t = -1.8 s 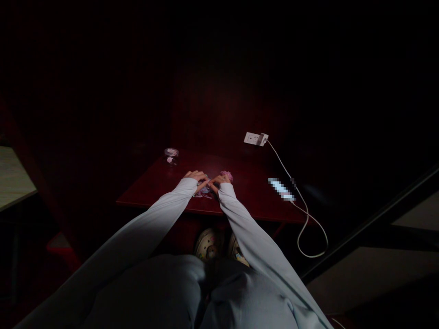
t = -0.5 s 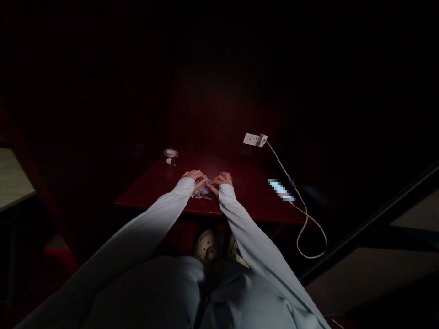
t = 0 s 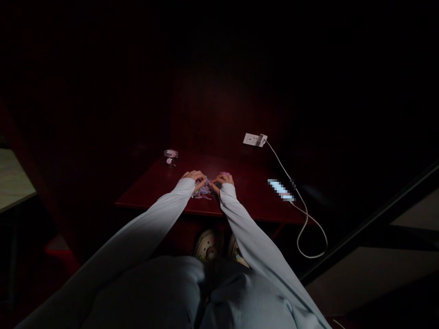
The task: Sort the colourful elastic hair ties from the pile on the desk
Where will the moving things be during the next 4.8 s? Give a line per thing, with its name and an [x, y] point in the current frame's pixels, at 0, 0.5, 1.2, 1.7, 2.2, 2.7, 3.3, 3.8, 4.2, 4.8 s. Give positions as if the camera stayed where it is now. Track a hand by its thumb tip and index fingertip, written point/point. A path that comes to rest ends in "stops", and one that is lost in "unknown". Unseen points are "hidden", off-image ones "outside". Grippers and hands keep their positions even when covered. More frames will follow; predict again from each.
left hand: [205, 180]/[204, 183] [205, 182]/[205, 183] [206, 182]/[205, 183] [205, 179]/[205, 182] [205, 180]/[205, 182] [200, 173]/[202, 176] [194, 168]/[197, 172] [191, 168]/[194, 173] [199, 174]/[201, 173] [196, 171]/[203, 171]
right hand: [207, 182]/[209, 183] [207, 182]/[206, 180] [207, 182]/[207, 183] [210, 179]/[208, 181] [210, 179]/[210, 183] [231, 172]/[230, 176] [236, 171]/[231, 182] [231, 176]/[230, 185] [220, 175]/[216, 181] [224, 172]/[218, 177]

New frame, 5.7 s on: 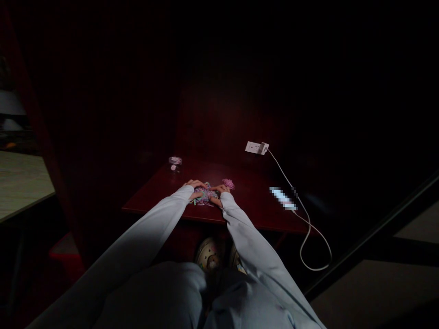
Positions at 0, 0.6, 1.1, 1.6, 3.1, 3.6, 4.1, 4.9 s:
left hand: [201, 194]/[207, 190] [202, 192]/[206, 188] [203, 193]/[207, 190] [204, 189]/[205, 187] [204, 186]/[203, 189] stops
right hand: [208, 198]/[208, 191] [210, 192]/[210, 190] [206, 195]/[209, 190] [214, 190]/[213, 189] [221, 185]/[218, 191] [218, 189]/[217, 193] [221, 188]/[219, 188] [214, 188]/[214, 189]

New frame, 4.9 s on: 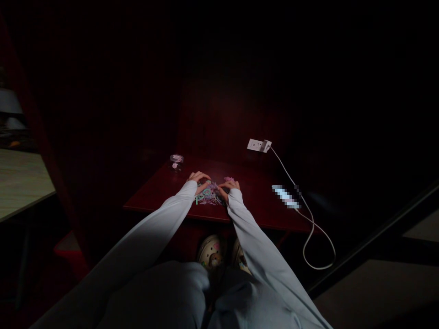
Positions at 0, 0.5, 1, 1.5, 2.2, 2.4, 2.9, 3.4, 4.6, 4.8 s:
small purple hair tie: hidden hidden hidden hidden hidden [214, 187] [215, 185] [216, 187] [247, 183] [247, 186]
right hand: [216, 186]/[216, 187] [214, 186]/[215, 189] [214, 185]/[215, 190] [215, 184]/[216, 187] [215, 186]/[217, 190] [213, 186]/[216, 190] [215, 186]/[217, 190] [217, 187]/[218, 190] [245, 179]/[246, 184] [248, 182]/[248, 186]

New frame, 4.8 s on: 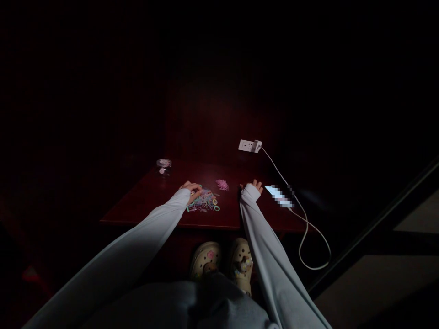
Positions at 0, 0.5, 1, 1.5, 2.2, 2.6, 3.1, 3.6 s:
right hand: [240, 184]/[241, 187] [233, 180]/[231, 184] [205, 185]/[204, 189] [204, 185]/[204, 192] [203, 187]/[204, 191] [204, 186]/[205, 191] [208, 185]/[208, 189] [217, 183]/[217, 187]

